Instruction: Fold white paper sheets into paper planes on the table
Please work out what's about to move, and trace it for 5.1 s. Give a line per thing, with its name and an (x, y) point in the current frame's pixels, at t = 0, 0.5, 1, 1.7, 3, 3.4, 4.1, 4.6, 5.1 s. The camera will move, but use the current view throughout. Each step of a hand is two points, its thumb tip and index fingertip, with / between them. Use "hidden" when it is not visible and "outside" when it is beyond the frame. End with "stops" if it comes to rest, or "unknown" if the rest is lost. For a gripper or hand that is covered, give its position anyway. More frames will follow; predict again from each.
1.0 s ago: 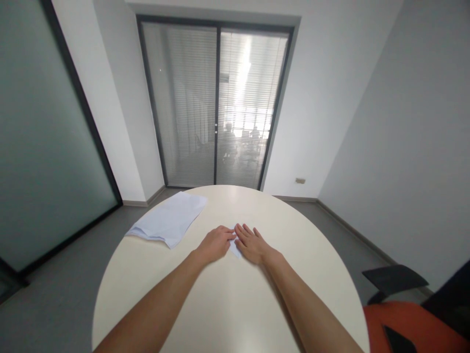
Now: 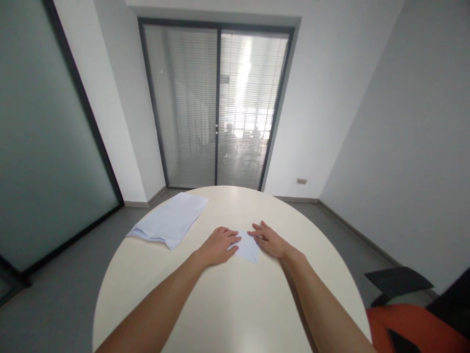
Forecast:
folded white paper: (246, 246) (244, 241) (245, 242) (246, 244) (239, 225) (238, 233) stops
left hand: (238, 247)/(242, 240) (236, 246)/(240, 237) (239, 250)/(243, 240) (239, 253)/(245, 246) (228, 224)/(227, 224) (223, 236)/(230, 234) (229, 244)/(235, 240) (231, 245)/(233, 244) (228, 236)/(228, 239)

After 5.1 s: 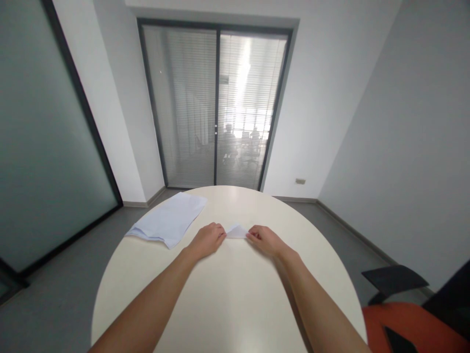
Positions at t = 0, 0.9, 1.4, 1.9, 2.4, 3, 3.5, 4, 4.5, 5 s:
left hand: (225, 235)/(226, 238) (225, 234)/(230, 232) (224, 237)/(230, 237) (229, 238)/(230, 237) (230, 238)/(230, 238) (232, 242)/(233, 244) (235, 245)/(234, 243) (232, 243)/(234, 242) (229, 238)/(230, 238) (228, 235)/(230, 236)
right hand: (248, 235)/(249, 241) (248, 235)/(241, 228) (231, 243)/(231, 229) (236, 239)/(234, 228) (236, 238)/(234, 227) (237, 239)/(233, 228) (238, 246)/(232, 230) (242, 243)/(236, 234) (250, 236)/(246, 235) (250, 234)/(246, 233)

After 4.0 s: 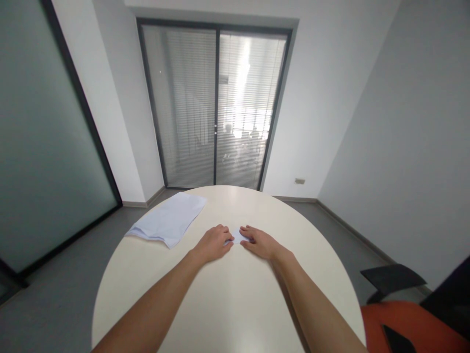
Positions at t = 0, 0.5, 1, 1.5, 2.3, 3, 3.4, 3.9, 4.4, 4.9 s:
right hand: (242, 242)/(236, 233) (250, 236)/(245, 234) (249, 234)/(246, 233) (249, 233)/(245, 234) (240, 239)/(232, 234) (247, 238)/(241, 232) (244, 240)/(239, 240) (255, 240)/(252, 240) (252, 240)/(250, 235) (250, 234)/(246, 229)

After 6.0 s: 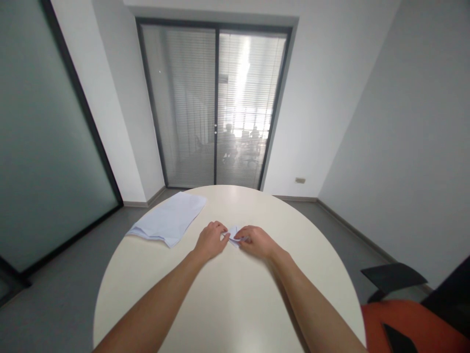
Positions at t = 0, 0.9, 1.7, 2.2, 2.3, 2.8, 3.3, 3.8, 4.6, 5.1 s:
folded white paper: (233, 235) (235, 237) (236, 239) (234, 237) (234, 237) (235, 239) (234, 236) (234, 230) (234, 231) (234, 224)
left hand: (228, 234)/(228, 233) (234, 242)/(236, 237) (232, 243)/(236, 235) (231, 238)/(233, 236) (231, 239)/(234, 238) (232, 241)/(233, 235) (232, 239)/(230, 224) (230, 226)/(231, 220) (229, 224)/(230, 224) (220, 217)/(220, 217)
right hand: (242, 242)/(234, 240) (237, 248)/(232, 230) (236, 251)/(233, 229) (236, 247)/(233, 242) (236, 248)/(234, 243) (238, 244)/(232, 232) (238, 244)/(235, 222) (240, 228)/(235, 216) (242, 224)/(238, 223) (250, 217)/(250, 216)

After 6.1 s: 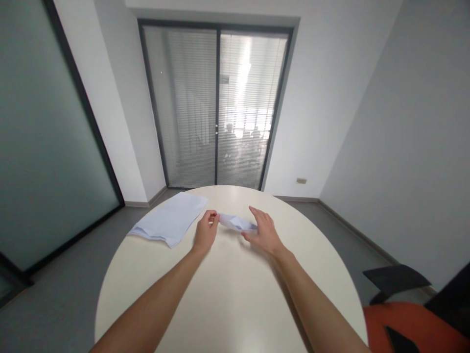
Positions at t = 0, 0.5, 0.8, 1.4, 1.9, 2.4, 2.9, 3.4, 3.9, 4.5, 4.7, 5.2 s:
folded white paper: (236, 224) (237, 225) (237, 230) (237, 236) (237, 236) (235, 235) (234, 234) (233, 232) (236, 233) (240, 230) (250, 222) (272, 213)
left hand: (218, 215)/(218, 215) (223, 219)/(223, 216) (234, 231)/(237, 219) (233, 231)/(235, 231) (232, 237)/(239, 228) (232, 239)/(238, 235) (232, 243)/(233, 230) (230, 239)/(226, 227) (232, 241)/(232, 229) (224, 232)/(218, 223) stops
right hand: (245, 234)/(249, 209) (243, 232)/(241, 216) (240, 233)/(237, 220) (241, 234)/(237, 227) (241, 234)/(237, 227) (234, 239)/(229, 229) (233, 240)/(235, 228) (239, 240)/(240, 228) (246, 239)/(244, 231) (251, 239)/(251, 228) (258, 233)/(260, 221) (281, 219)/(280, 214)

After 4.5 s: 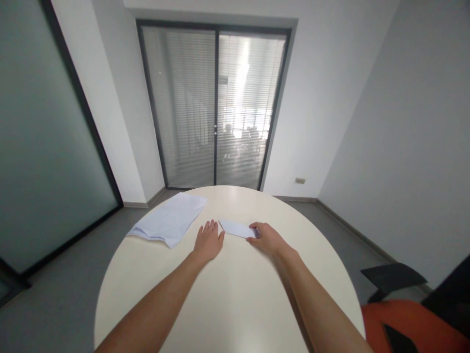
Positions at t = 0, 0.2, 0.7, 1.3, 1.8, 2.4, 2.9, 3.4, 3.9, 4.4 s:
folded white paper: (239, 229) (249, 222) (271, 212) (283, 210) (289, 211) (287, 208) (293, 213) stops
flat white paper sheet: (170, 218) (170, 218) (170, 218) (170, 218) (170, 218) (170, 218) (170, 216) (179, 215) (234, 223) (241, 235)
left hand: (224, 232)/(218, 223) (224, 233)/(218, 224) (224, 232)/(218, 223) (223, 232)/(218, 223) (223, 232)/(218, 223) (213, 226)/(208, 219) (204, 225)/(197, 218) (208, 220)/(206, 205) (242, 251)/(251, 247) (232, 237)/(233, 226)
right hand: (250, 239)/(251, 228) (258, 232)/(259, 221) (281, 219)/(279, 214) (294, 217)/(294, 214) (299, 219)/(299, 217) (285, 212)/(295, 206) (258, 228)/(259, 225) (258, 228)/(259, 227) (270, 217)/(267, 206) (241, 240)/(242, 229)

